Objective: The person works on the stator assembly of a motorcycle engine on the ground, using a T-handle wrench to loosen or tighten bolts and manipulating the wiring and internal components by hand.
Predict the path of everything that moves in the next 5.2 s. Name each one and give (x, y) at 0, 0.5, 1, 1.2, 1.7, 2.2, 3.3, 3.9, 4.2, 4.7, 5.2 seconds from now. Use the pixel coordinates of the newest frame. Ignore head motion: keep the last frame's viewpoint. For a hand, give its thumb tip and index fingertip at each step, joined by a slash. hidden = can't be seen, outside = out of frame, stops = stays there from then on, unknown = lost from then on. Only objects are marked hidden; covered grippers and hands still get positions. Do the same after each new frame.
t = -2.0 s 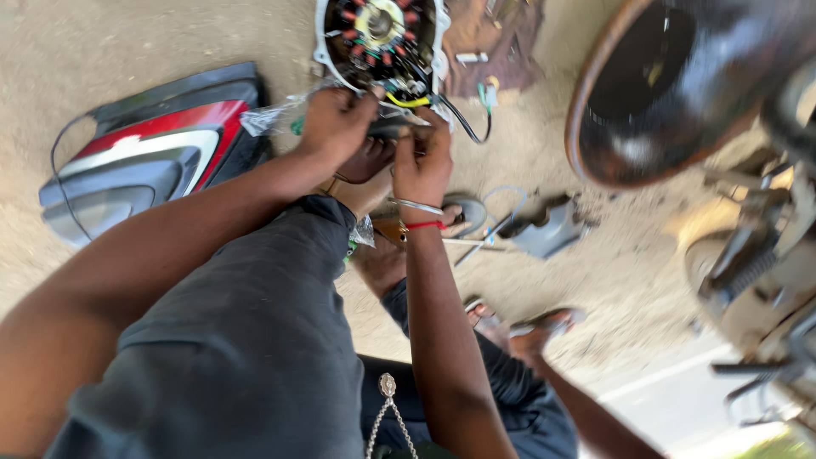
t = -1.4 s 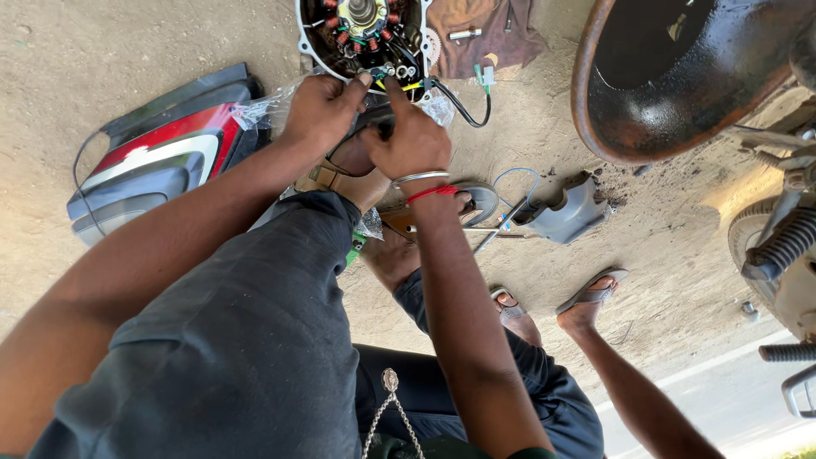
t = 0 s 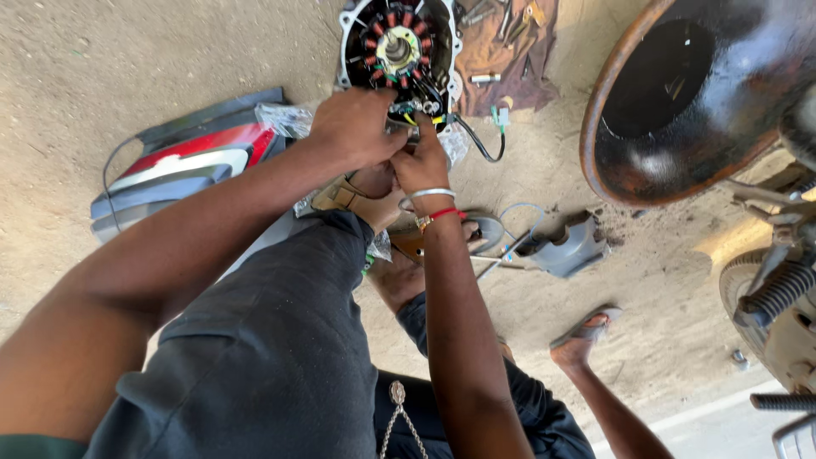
left hand: (405, 132)/(388, 111) (395, 130)/(397, 111) (388, 143)/(398, 112) (381, 151)/(393, 114) (397, 146)/(389, 110) (389, 145)/(381, 111) (387, 126)/(388, 89) (392, 110)/(392, 96) (390, 109)/(391, 94) (386, 121)/(385, 99) (384, 119)/(385, 105)
right hand: (392, 148)/(410, 111) (407, 122)/(401, 121) (403, 123)/(407, 127) (412, 115)/(420, 128) (408, 119)/(418, 132) (413, 117)/(419, 127) (414, 111)/(428, 127) (407, 117)/(406, 123) (414, 114)/(404, 114) (416, 118)/(400, 121) (402, 125)/(409, 101)

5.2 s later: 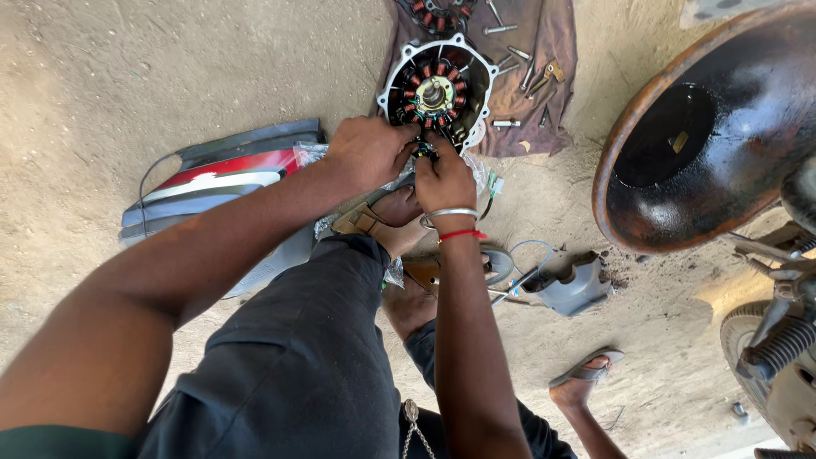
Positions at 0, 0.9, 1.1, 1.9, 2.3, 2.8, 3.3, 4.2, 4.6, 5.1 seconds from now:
left hand: (409, 150)/(410, 137) (407, 146)/(407, 129) (407, 147)/(406, 131) (404, 150)/(398, 123) (403, 144)/(373, 126) (405, 147)/(379, 140) (406, 151)/(380, 140) (396, 183)/(384, 149) (397, 181)/(385, 151) (386, 151)/(377, 137)
right hand: (425, 156)/(432, 134) (427, 133)/(425, 130) (429, 131)/(427, 132) (418, 163)/(418, 150) (420, 163)/(420, 151) (417, 152)/(424, 140) (406, 144)/(410, 135) (407, 141)/(417, 155) (408, 141)/(419, 156) (411, 147)/(418, 150)

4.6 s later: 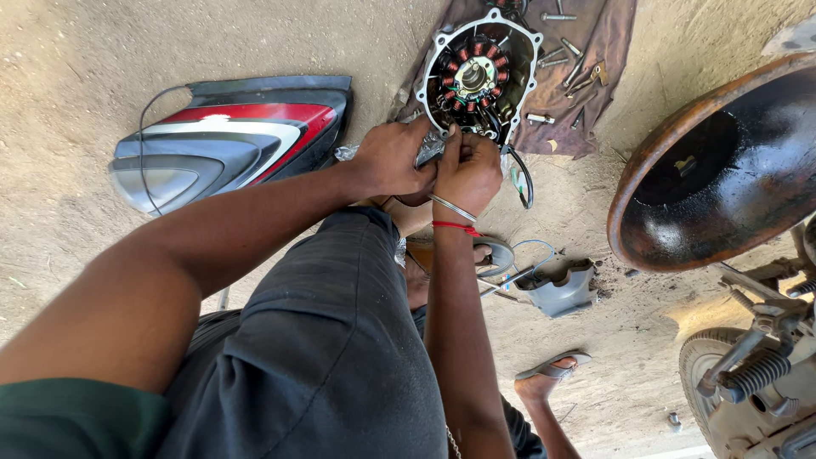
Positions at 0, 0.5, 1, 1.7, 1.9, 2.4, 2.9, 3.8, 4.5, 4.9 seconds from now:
metal T-handle wrench: (493, 286) (493, 286) (493, 286) (473, 260) (474, 267) (465, 255) (463, 230) (446, 237) (477, 244) (495, 252)
engine cover with copper stator coils and wiring: (476, 79) (475, 80) (478, 79) (457, 76) stops
left hand: (431, 166)/(423, 132) (431, 134)/(424, 117) (429, 137)/(435, 112) (429, 154)/(427, 120) (431, 167)/(426, 138) (432, 225)/(422, 208) (476, 201)/(468, 225) (474, 242)/(482, 205) (514, 256)/(492, 226) (509, 257)/(488, 228)
right hand: (454, 127)/(460, 144) (454, 133)/(460, 138) (454, 131)/(462, 145) (491, 248)/(494, 250) (495, 271)/(501, 275) (481, 274)/(490, 274) (480, 283)/(487, 252) (516, 246)/(505, 211) (494, 333)/(553, 342) (578, 346)/(615, 333)

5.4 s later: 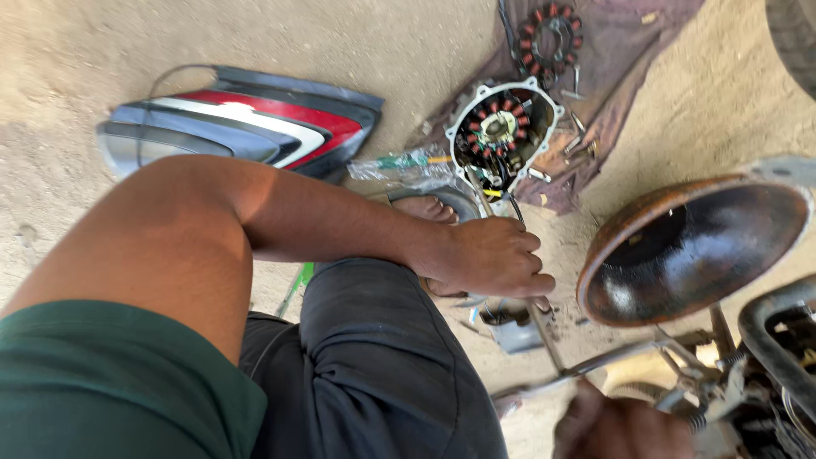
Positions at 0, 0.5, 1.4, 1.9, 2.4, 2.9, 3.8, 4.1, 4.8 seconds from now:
metal T-handle wrench: (523, 293) (525, 288) (528, 281) (530, 281) (528, 275) (517, 276) (503, 271) (519, 259) (516, 267)
left hand: (533, 297)/(525, 273) (543, 304)/(527, 274) (545, 298)/(526, 268) (544, 296)/(524, 265) (546, 291)/(528, 265) (543, 291)/(526, 264) (453, 144)/(569, 96) (444, 157)/(559, 108) (436, 172)/(544, 110)
right hand: (583, 392)/(611, 398) (556, 389)/(580, 371) (589, 393)/(599, 410) (589, 375)/(586, 394) (537, 385)/(549, 357) (556, 370)/(581, 340) (528, 363)/(521, 319) (548, 340)/(555, 313) (545, 317)/(534, 292)

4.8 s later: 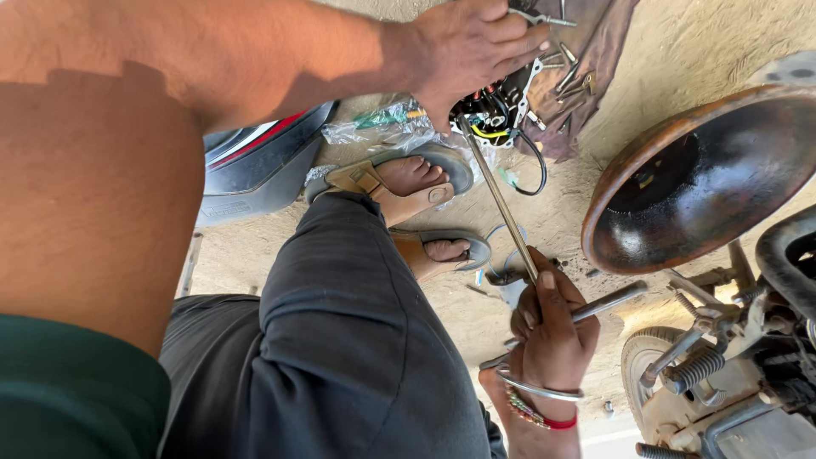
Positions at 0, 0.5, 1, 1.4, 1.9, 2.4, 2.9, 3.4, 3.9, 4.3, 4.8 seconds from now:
metal T-handle wrench: (511, 226) (506, 254) (522, 225) (536, 219) (554, 221) (550, 216) (550, 219) (546, 214) (551, 217) (553, 213) (548, 209)
engine cover with copper stator coils and wiring: (495, 84) (493, 82) (486, 83) (466, 55) stops
left hand: (420, 134)/(530, 46) (428, 124)/(513, 48) (439, 117)/(499, 60) (481, 173)/(530, 128) (572, 251)/(574, 239) (568, 256)/(575, 247) (567, 258)/(565, 245) (565, 256)/(570, 243) (570, 260)/(571, 243) (572, 253)/(578, 240) (568, 249)/(575, 235)
right hand: (547, 276)/(534, 251) (539, 312)/(514, 292) (544, 291)/(550, 258) (555, 276)/(572, 239) (577, 314)/(646, 300) (609, 327)/(636, 300) (633, 306)/(626, 334) (585, 316)/(629, 289) (616, 326)/(654, 316) (631, 319)/(625, 346) (584, 307)/(645, 282)

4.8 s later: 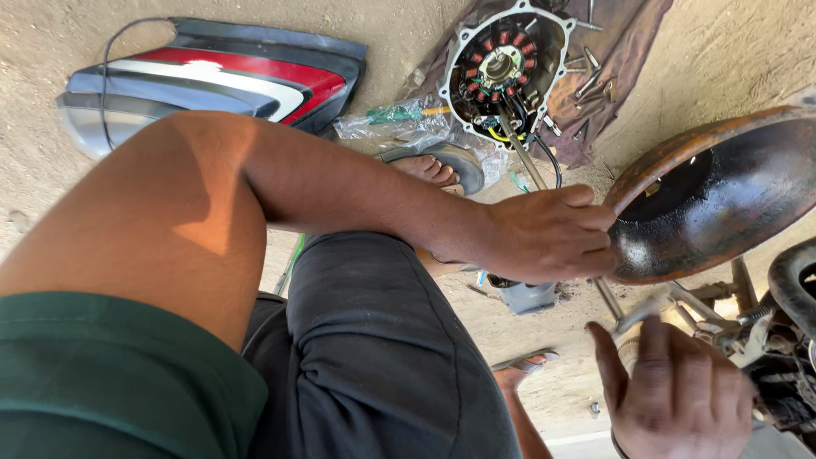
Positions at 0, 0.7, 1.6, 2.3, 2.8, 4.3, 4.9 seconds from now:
metal T-handle wrench: (569, 229) (563, 227) (581, 241) (570, 258) (571, 256) (591, 235) (589, 244)
engine cover with copper stator coils and wiring: (501, 65) (501, 65) (523, 86) (532, 105) (524, 98) (516, 100) (522, 103)
left hand: (585, 269)/(593, 257) (579, 267)/(589, 253) (479, 88)/(558, 42) (464, 95)/(552, 57) (461, 98)/(557, 62) (442, 100)/(570, 65) (444, 100)/(578, 72)
right hand: (599, 330)/(665, 312) (628, 326)/(612, 329) (611, 294)/(636, 297) (621, 310)/(583, 307) (580, 339)/(625, 321) (604, 288)/(660, 306) (631, 287)/(641, 324)

